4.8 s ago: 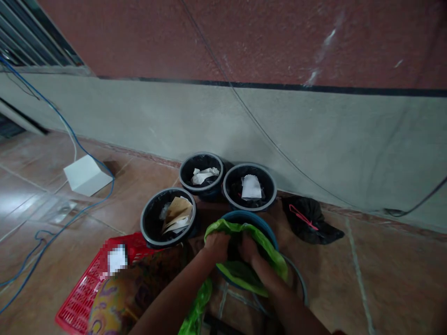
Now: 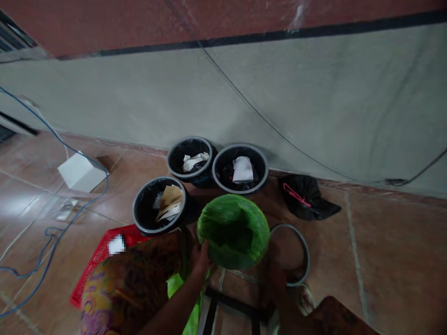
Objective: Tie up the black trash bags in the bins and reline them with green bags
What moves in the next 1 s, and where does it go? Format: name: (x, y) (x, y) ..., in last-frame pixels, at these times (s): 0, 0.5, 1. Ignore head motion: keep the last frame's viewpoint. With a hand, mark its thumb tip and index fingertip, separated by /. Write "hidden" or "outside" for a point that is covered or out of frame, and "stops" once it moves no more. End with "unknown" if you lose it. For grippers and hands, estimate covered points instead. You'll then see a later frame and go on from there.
gray bin rim ring: (287, 255) (287, 235) (232, 234)
left hand: (207, 242)/(207, 244) (200, 236)/(200, 229) (200, 230)/(205, 234)

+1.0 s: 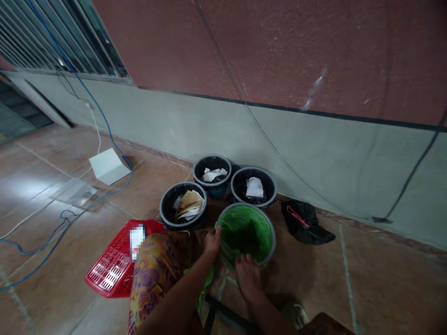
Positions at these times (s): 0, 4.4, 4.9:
gray bin rim ring: (245, 235) (387, 242) (387, 242)
blue plastic bin: (253, 191) (253, 191) (252, 205)
gray bin rim ring: (254, 187) (254, 187) (253, 201)
black trash bag with red drawstring: (254, 188) (254, 188) (253, 202)

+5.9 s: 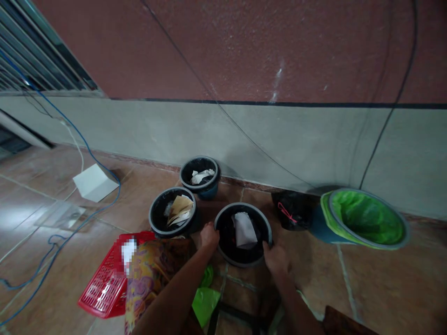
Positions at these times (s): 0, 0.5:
right hand: (265, 243)/(274, 241) (270, 234)/(271, 234)

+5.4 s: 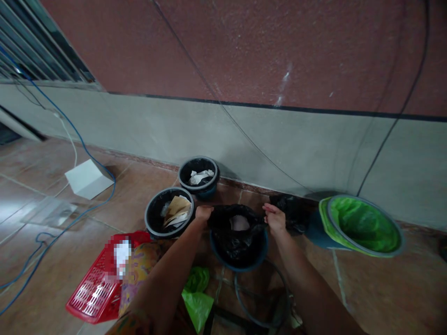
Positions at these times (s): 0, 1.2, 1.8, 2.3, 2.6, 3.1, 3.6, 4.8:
right hand: (264, 209)/(264, 205) (249, 208)/(244, 201) (234, 202)/(235, 213) (239, 210)/(229, 211) (225, 199)/(220, 200) (238, 211)/(235, 216) (235, 219)/(234, 219) (263, 213)/(263, 213)

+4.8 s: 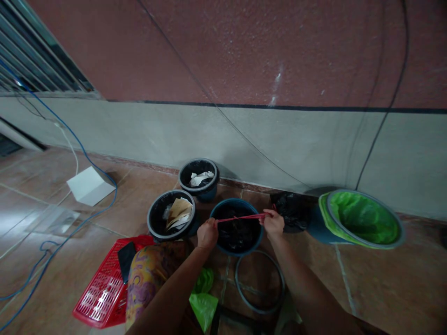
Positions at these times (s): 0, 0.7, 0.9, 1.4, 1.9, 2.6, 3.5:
left hand: (217, 221)/(217, 226) (243, 221)/(242, 214) (239, 215)/(242, 218) (237, 209)/(238, 217) (237, 217)/(241, 217) (234, 216)/(235, 219) (213, 230)/(207, 220)
right hand: (264, 211)/(263, 211) (240, 207)/(237, 209) (239, 213)/(233, 206) (250, 209)/(246, 211) (249, 215)/(242, 211) (248, 212)/(244, 214) (255, 206)/(250, 202)

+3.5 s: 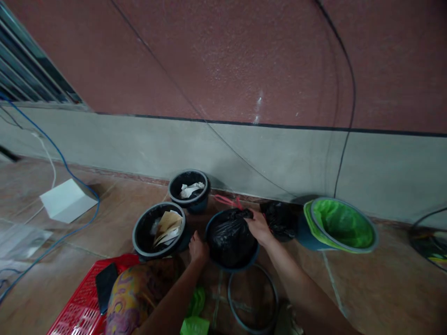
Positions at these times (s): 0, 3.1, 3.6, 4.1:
black trash bag with red drawstring: (231, 236) (269, 217) stops
folded green trash bag: (195, 318) (195, 318) (197, 296) (199, 277)
right hand: (245, 217)/(239, 214) (261, 251)/(259, 249) unknown

